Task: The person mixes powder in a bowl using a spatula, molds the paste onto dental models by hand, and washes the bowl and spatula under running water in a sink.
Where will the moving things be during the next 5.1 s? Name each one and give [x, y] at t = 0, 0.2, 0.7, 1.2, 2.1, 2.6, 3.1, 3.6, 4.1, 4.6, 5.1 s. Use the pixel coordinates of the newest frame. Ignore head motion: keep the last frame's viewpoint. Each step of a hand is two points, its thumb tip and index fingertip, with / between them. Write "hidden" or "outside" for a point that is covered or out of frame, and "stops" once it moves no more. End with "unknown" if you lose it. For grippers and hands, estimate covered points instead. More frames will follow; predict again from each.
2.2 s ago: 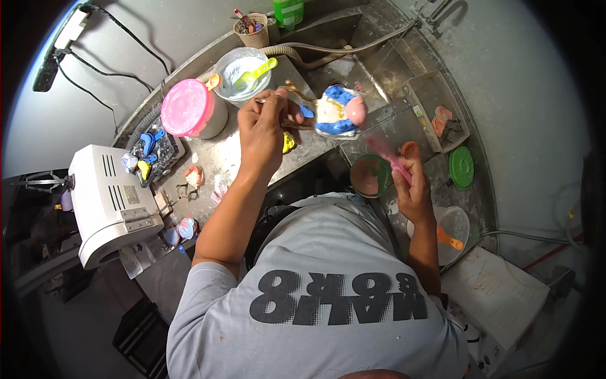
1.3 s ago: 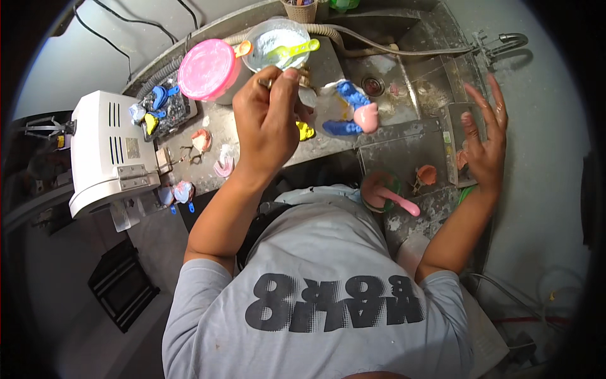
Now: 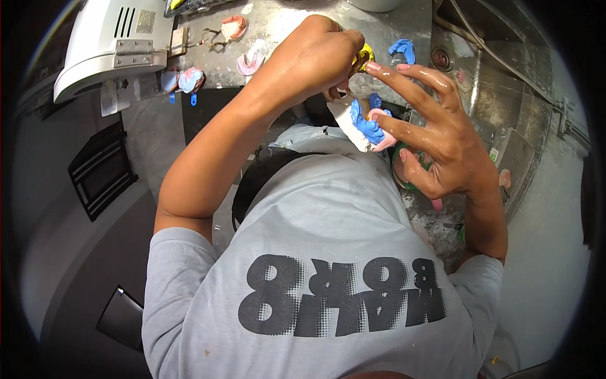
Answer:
plaster dental model with blue wax on brass articulator: [360, 123] [358, 127] [352, 145] [351, 138] [331, 20] [348, 18] [362, 50] [353, 58] [359, 45] [347, 39] [351, 46]
left hand: [358, 45]/[347, 72] [351, 50]/[345, 72] [356, 56]/[343, 87] [348, 42]/[341, 78] [212, 9]/[231, 31] [211, 3]/[235, 29] [237, 4]/[250, 37] [241, 7]/[279, 35] [232, 45]/[272, 62] [245, 40]/[273, 49] [251, 46]/[277, 53]
right hand: [417, 149]/[386, 117] [417, 149]/[389, 108] [417, 171]/[383, 117] [433, 167]/[424, 94] [358, 120]/outside [367, 122]/outside [403, 147]/[435, 35] [434, 184]/[461, 100] [425, 177]/[449, 94] [417, 154]/[430, 81] [421, 166]/[428, 90]

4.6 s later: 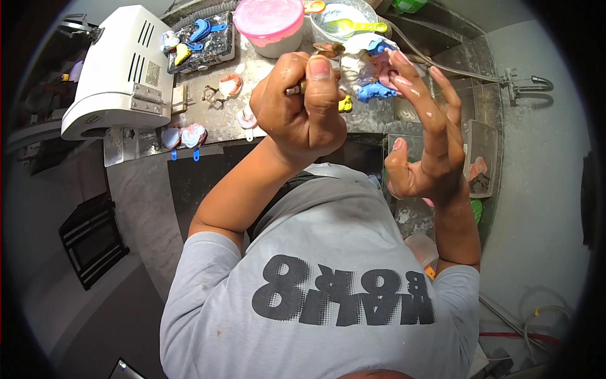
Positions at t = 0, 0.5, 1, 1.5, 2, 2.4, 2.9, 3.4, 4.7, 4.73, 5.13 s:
plaster dental model with blue wax on brass articulator: [367, 68] [371, 71] [375, 79] [383, 101] [381, 99] [383, 87] [357, 69] [390, 83] [352, 129] [350, 133] [338, 152]
left hand: [318, 67]/[321, 78] [324, 70]/[325, 80] [317, 52]/[328, 76] [319, 41]/[321, 80] [316, 44]/[320, 84] [326, 52]/[329, 88] [274, 45]/[286, 83] [311, 45]/[322, 64] [329, 48]/[322, 73] [329, 50]/[322, 75] [334, 70]/[322, 94]
right hand: [410, 133]/[408, 82] [416, 135]/[409, 84] [438, 134]/[435, 83] [425, 166]/[386, 99] [421, 168]/[386, 99] [408, 180]/[397, 144] [468, 130]/[472, 135] [441, 165]/[456, 82] [407, 174]/[375, 110] [408, 173]/[373, 112] [404, 178]/[359, 134]

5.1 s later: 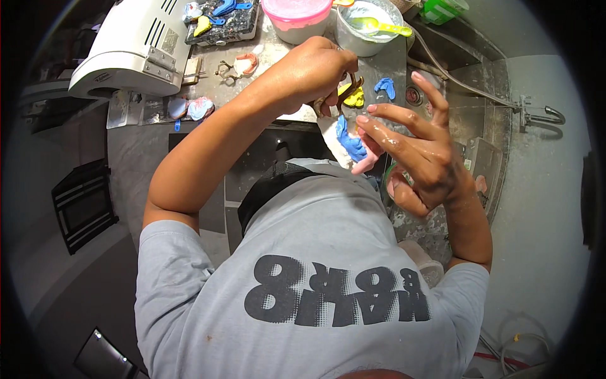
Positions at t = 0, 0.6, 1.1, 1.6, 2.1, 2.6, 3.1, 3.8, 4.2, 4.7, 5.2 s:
plaster dental model with blue wax on brass articulator: [347, 142] [340, 142] [340, 122] [337, 95] [334, 88] [349, 95] [343, 109] [349, 67] [351, 66] [346, 61] [335, 59]
left hand: [355, 61]/[340, 82] [356, 59]/[337, 81] [335, 40]/[328, 64] [310, 28]/[289, 48] [299, 34]/[277, 54] [310, 36]/[292, 58] [318, 52]/[297, 72] [277, 51]/[283, 64] [279, 50]/[285, 63] [271, 59]/[287, 74] [274, 59]/[286, 73]
right hand: [410, 176]/[373, 124] [396, 185]/[366, 125] [395, 168]/[374, 120] [388, 152]/[378, 93] [486, 124]/[497, 121] [489, 134]/[496, 105] [393, 174]/[380, 88] [367, 146]/[398, 67] [373, 148]/[393, 74] [381, 142]/[375, 82] [361, 142]/[350, 85]

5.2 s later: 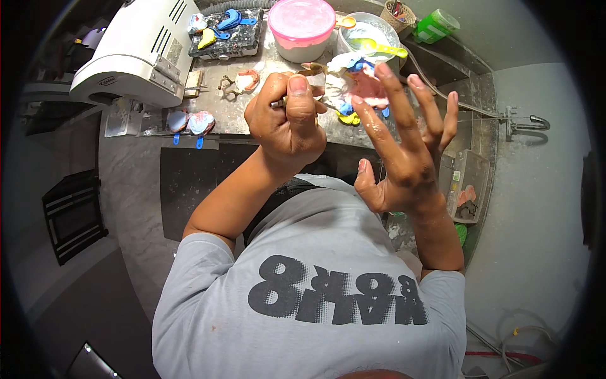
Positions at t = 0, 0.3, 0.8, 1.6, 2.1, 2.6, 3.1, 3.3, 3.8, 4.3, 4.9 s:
plaster dental model with blue wax on brass articulator: [352, 83] [319, 110] [303, 111] stops
pink spatula: [408, 207] [408, 207] [406, 204] [424, 160] [461, 65] [383, 77] [407, 34] [406, 46] [333, 67] [348, 105] [267, 128]
green mixing bowl: [398, 194] [398, 194] [398, 194] [404, 157] [437, 58] [395, 54] [390, 36] [394, 34] [345, 46] [332, 80] [329, 75]
left hand: [300, 80]/[307, 94] [280, 93]/[290, 106] [286, 116]/[289, 119] [412, 137]/[412, 140] [443, 44]/[436, 22] [370, 29]/[376, 18] [381, 21]/outside [390, 20]/outside [320, 17]/[338, 10] [316, 53]/[322, 65] [257, 134]/[265, 147]
right hand: [371, 159]/[363, 107] [428, 161]/[429, 132] [413, 199]/[418, 203] [423, 160]/[428, 155] [449, 72]/[451, 75] [387, 66]/[382, 79] [409, 34]/[413, 37] [400, 41]/[409, 39] [330, 66]/[332, 89] [353, 95]/[348, 123] [270, 139]/[275, 146]

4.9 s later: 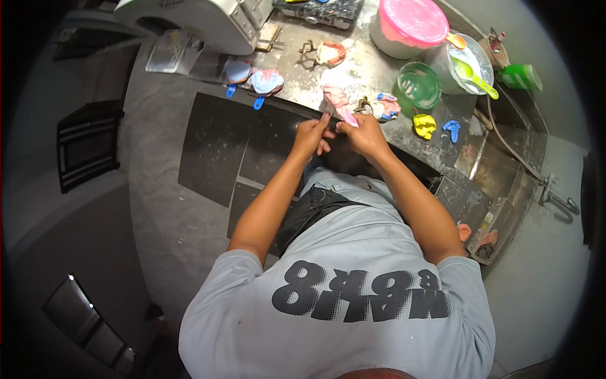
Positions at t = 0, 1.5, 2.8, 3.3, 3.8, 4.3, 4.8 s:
plaster dental model with blue wax on brass articulator: [384, 106] [384, 106] [480, 139] [506, 162] [472, 132] [460, 132] [417, 144]
pink spatula: [345, 113] [423, 101] hidden [429, 93] stops
pale pink impression tray: [332, 99] [409, 58] [449, 122] [428, 95] [432, 107] [428, 112] [407, 117]
left hand: [325, 113]/[328, 128] [398, 74]/[399, 84] [455, 151]/[460, 130] [429, 91]/[419, 98] [430, 87]/[414, 97] [431, 89]/[425, 98] [421, 85]/[415, 93]
right hand: [342, 124]/[343, 132] [426, 113]/[415, 120] [483, 179]/[496, 115] [501, 195]/[532, 138] [468, 160]/[483, 103] [455, 158]/[466, 105] [435, 139]/[411, 107]

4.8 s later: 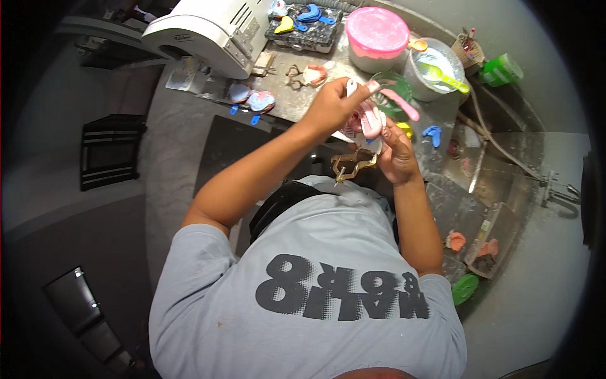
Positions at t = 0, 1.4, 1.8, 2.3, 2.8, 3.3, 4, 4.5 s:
plaster dental model with blue wax on brass articulator: [375, 138] [303, 101] [316, 103] [406, 80] [498, 123] [494, 127] [466, 125] [436, 130]
pale pink impression tray: [366, 117] [313, 93] [326, 95] [398, 72] [493, 96] [490, 101] [460, 107] [433, 111]
left hand: [366, 84]/[368, 93] [324, 102]/[330, 92] [344, 109]/[344, 99] [411, 95]/[411, 69] [500, 118]/[496, 103] [497, 120]/[493, 99] [454, 86]/[462, 107] [417, 96]/[435, 108]
right hand: [384, 128]/[366, 106] [321, 121]/[325, 85] [338, 114]/[326, 84] [511, 139]/[509, 114] [532, 162]/[527, 153] [516, 155]/[523, 116] [477, 115]/[471, 103] [445, 117]/[442, 105]

